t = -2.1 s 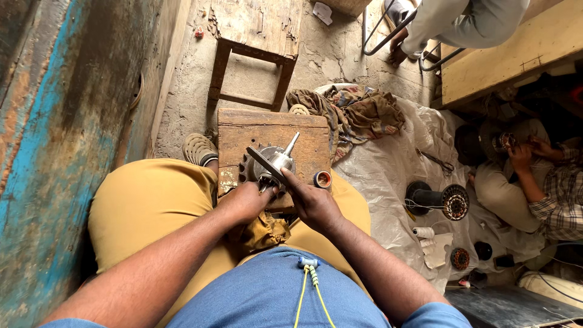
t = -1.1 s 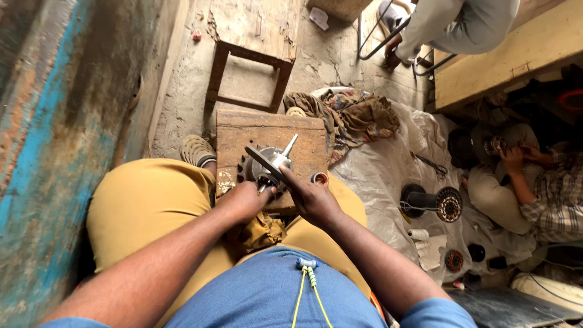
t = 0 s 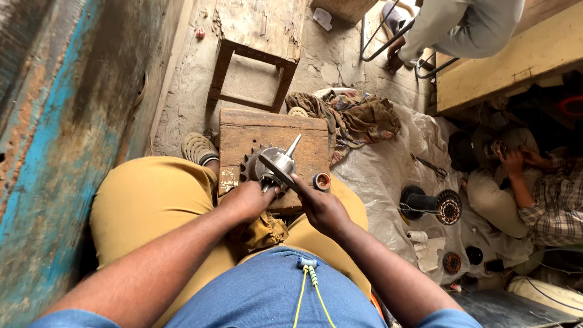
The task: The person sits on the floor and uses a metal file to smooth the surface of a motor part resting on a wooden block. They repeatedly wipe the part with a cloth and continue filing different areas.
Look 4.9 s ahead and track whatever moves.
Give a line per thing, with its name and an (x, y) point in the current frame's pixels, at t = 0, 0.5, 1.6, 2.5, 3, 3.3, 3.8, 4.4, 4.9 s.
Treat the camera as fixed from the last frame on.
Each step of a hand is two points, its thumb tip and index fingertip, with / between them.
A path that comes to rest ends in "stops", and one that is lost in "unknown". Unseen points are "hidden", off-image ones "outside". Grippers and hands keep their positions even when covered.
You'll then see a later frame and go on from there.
flat metal file: (281, 174) (304, 172) (279, 170) (289, 177) (291, 183) (262, 162) (282, 174) (334, 192) (299, 192)
left hand: (279, 191)/(257, 205) (278, 190)/(260, 200) (280, 191)/(261, 202) (275, 189)/(265, 196) (271, 185)/(267, 199) (274, 189)/(264, 198) (276, 189)/(264, 198) (275, 192)/(262, 199) (278, 200)/(261, 205)
right hand: (301, 199)/(293, 173) (318, 194)/(312, 173) (299, 193)/(290, 177) (310, 204)/(304, 183) (310, 207)/(304, 187) (286, 188)/(277, 170) (305, 201)/(294, 181) (349, 220)/(344, 202) (316, 217)/(311, 197)

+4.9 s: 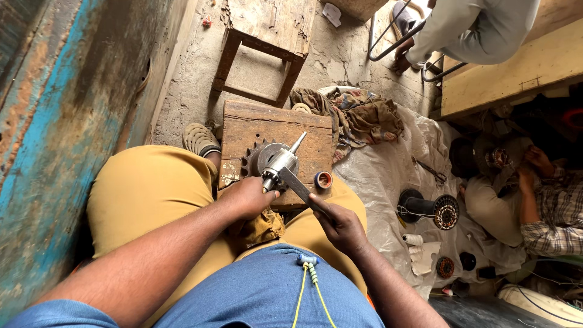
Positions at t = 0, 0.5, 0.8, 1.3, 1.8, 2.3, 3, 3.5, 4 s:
flat metal file: (300, 189) (271, 157) (302, 193) (272, 162) (257, 155) (300, 183) (294, 181) (262, 152) (277, 166)
left hand: (278, 196)/(260, 199) (278, 194)/(260, 199) (279, 193)/(262, 199) (278, 192)/(261, 198) (275, 195)/(260, 196) (277, 185)/(267, 190) (275, 183)/(263, 194) (276, 187)/(262, 195) (278, 195)/(261, 201)
right hand: (316, 215)/(312, 195) (289, 187)/(284, 167) (319, 220)/(312, 202) (293, 190)/(284, 171) (276, 176)/(265, 160) (324, 210)/(312, 192) (313, 209)/(303, 189) (284, 183)/(274, 162) (295, 194)/(287, 172)

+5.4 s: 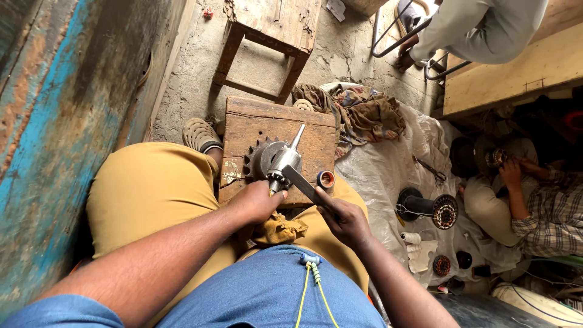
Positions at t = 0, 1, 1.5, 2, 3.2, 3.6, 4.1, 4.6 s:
flat metal file: (303, 185) (266, 156) (295, 178) (292, 172) (295, 177) (271, 159) (293, 177) (294, 173)
left hand: (286, 194)/(270, 199) (283, 193)/(268, 198) (285, 193)/(267, 198) (286, 192)/(267, 199) (282, 191)/(270, 199) (279, 195)/(258, 194) (283, 189)/(271, 200) (284, 186)/(270, 196)
right hand: (319, 209)/(316, 187) (289, 183)/(284, 161) (313, 203)/(308, 180) (316, 191)/(303, 173) (310, 197)/(305, 175) (290, 186)/(287, 163) (307, 199)/(305, 177) (313, 194)/(307, 172)

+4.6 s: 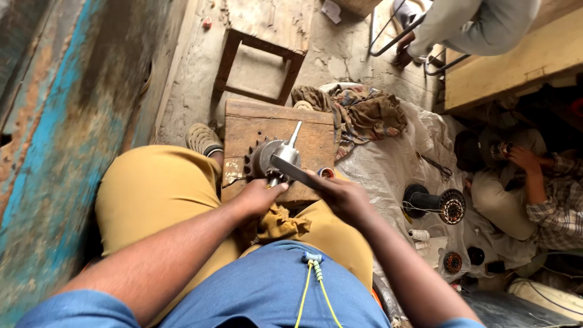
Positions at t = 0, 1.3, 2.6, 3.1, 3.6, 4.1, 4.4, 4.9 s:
flat metal file: (295, 172) (281, 165) (286, 167) (267, 157) (324, 192) (315, 192) (305, 189) (269, 159)
right hand: (314, 192)/(307, 171) (302, 188)/(294, 165) (305, 190)/(299, 167) (288, 180)/(280, 156) (341, 213)/(338, 193) (333, 213)/(331, 193) (323, 210)/(320, 190) (294, 181)/(287, 161)

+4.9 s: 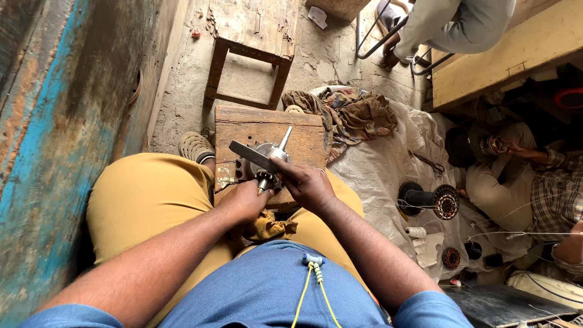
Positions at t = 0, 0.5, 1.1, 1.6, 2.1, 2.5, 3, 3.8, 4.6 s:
flat metal file: (256, 158) (283, 173) (292, 178) (281, 170) (261, 161) (282, 172) (303, 182) (294, 177) (245, 160)
right hand: (282, 178)/(274, 159) (306, 190)/(297, 172) (310, 195)/(303, 174) (300, 189)/(294, 169) (285, 181)/(278, 161) (300, 190)/(295, 169) (318, 199)/(314, 179) (310, 193)/(305, 173) (273, 171)/(260, 155)

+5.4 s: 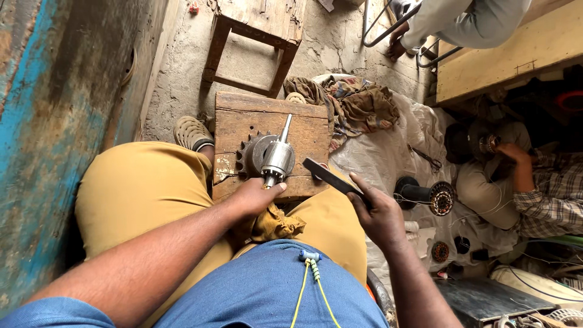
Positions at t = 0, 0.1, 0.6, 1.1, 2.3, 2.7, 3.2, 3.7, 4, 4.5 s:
flat metal file: (331, 179) (327, 179) (306, 182) (262, 161) (330, 182) (308, 186) (253, 157) (288, 170) (274, 166) (257, 158)
left hand: (284, 187)/(270, 197) (284, 188)/(270, 198) (285, 199)/(265, 205) (282, 196)/(267, 204) (284, 193)/(268, 202) (283, 194)/(268, 206) (276, 198)/(265, 205) (278, 195)/(271, 206) (281, 195)/(270, 202) (284, 199)/(266, 204)
right hand: (350, 196)/(354, 173) (346, 197)/(349, 174) (327, 203)/(325, 184) (288, 177)/(281, 159) (346, 203)/(349, 187) (328, 204)/(330, 189) (279, 177)/(280, 162) (305, 187)/(306, 173) (298, 183)/(296, 167) (282, 176)/(281, 162)

